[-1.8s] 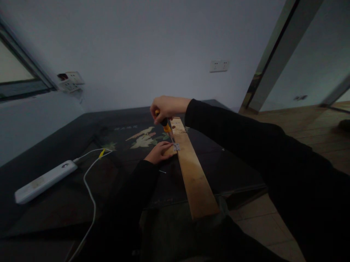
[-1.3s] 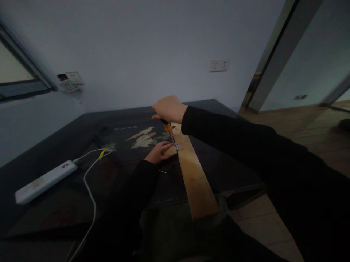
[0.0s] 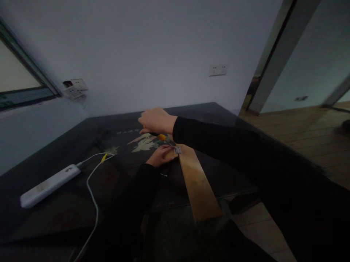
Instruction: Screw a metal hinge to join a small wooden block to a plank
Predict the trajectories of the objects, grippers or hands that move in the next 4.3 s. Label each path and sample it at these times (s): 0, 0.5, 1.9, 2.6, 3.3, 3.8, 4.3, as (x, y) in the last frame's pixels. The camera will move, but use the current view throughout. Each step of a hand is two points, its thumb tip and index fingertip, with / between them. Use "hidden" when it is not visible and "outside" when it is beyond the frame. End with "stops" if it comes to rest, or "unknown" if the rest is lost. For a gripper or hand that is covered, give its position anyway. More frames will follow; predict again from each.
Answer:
yellow and black screwdriver: (161, 137) (162, 138) (161, 138) (161, 139) (157, 140) (168, 124) (204, 132)
right hand: (142, 132)/(144, 126) (141, 135)/(142, 129) (148, 135)/(142, 132) (146, 139)/(141, 129) (147, 140)/(141, 130) (165, 118)/(167, 108) (213, 127)/(217, 127)

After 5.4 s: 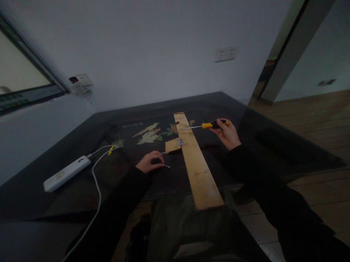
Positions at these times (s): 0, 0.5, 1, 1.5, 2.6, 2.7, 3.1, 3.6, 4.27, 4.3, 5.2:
yellow and black screwdriver: (207, 125) (206, 126) (207, 126) (207, 126) (208, 123) (207, 123) (202, 128) (200, 128) (168, 127) (167, 127) (166, 123)
small metal screw: (167, 166) (163, 157) (164, 145) (177, 141) stops
left hand: (165, 165)/(163, 164) (164, 155)/(162, 156) (164, 141)/(164, 141) (176, 140)/(175, 141) (179, 144)/(178, 143) stops
right hand: (217, 120)/(221, 121) (216, 120)/(221, 121) (216, 120)/(221, 121) (217, 120)/(221, 121) (219, 117)/(222, 117) (220, 116)/(221, 116) (212, 121)/(215, 117) (208, 122)/(212, 116) (164, 128)/(156, 118) (163, 128)/(154, 119) (159, 121)/(154, 113)

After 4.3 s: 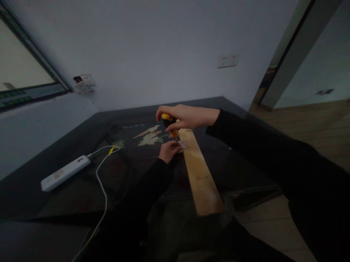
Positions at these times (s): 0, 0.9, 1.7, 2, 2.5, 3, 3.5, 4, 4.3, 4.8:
left hand: (182, 147)/(180, 147) (181, 147)/(179, 147) (181, 147)/(179, 146) (181, 147)/(179, 147) (181, 147)/(179, 147) (180, 155)/(180, 141) stops
right hand: (168, 131)/(159, 122) (164, 124)/(160, 116) (165, 125)/(162, 115) (166, 125)/(163, 115) (166, 126)/(163, 117) (167, 126)/(163, 117) (165, 126)/(161, 116) (161, 123)/(160, 115) (163, 123)/(160, 117) (159, 122)/(160, 114)

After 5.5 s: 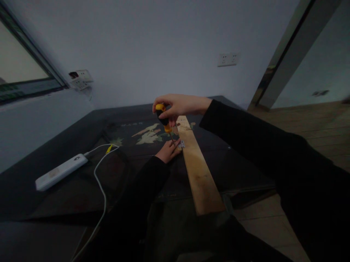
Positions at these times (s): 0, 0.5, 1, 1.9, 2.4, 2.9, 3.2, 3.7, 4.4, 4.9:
yellow and black screwdriver: (166, 127) (175, 122) (175, 122) (173, 125) (173, 125) (174, 124) (176, 123) (178, 123) (176, 126) (174, 127)
right hand: (158, 120)/(154, 113) (168, 111)/(170, 106) (168, 111)/(170, 106) (165, 116)/(165, 110) (166, 116)/(166, 109) (167, 115)/(168, 109) (170, 112)/(171, 107) (171, 113)/(173, 107) (168, 117)/(170, 114) (162, 117)/(168, 110)

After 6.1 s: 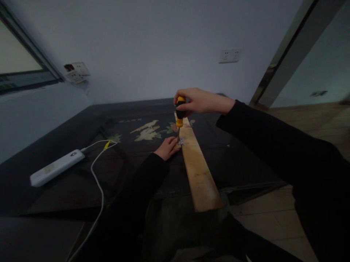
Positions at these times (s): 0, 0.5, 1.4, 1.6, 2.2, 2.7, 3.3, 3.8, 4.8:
yellow and black screwdriver: (179, 120) (179, 122) (169, 126) (168, 128) stops
right hand: (177, 111)/(174, 106) (177, 112)/(174, 108) (158, 118)/(151, 118) (156, 121)/(149, 123) (147, 120)/(150, 118) (146, 122)/(151, 118) (152, 119)/(149, 120) (153, 121)/(147, 122) (152, 121)/(147, 122)

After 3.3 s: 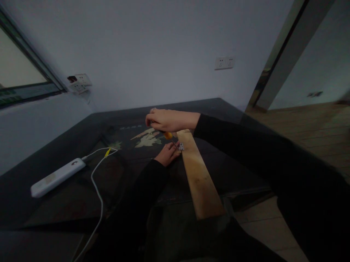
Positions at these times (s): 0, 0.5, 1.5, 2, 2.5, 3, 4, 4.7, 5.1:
left hand: (179, 154)/(180, 142) (179, 154)/(180, 142) (179, 154)/(180, 142) (179, 154)/(180, 142) (179, 154)/(180, 142) (179, 155)/(180, 142) (179, 155)/(181, 144) (174, 156)/(177, 148) (173, 156)/(180, 152)
right hand: (150, 126)/(148, 127) (151, 128)/(146, 129) (150, 129)/(146, 130) (150, 131)/(147, 131) (150, 130)/(145, 130) (149, 133)/(144, 133) (150, 134)/(141, 131) (150, 134)/(150, 130) (150, 132)/(150, 128)

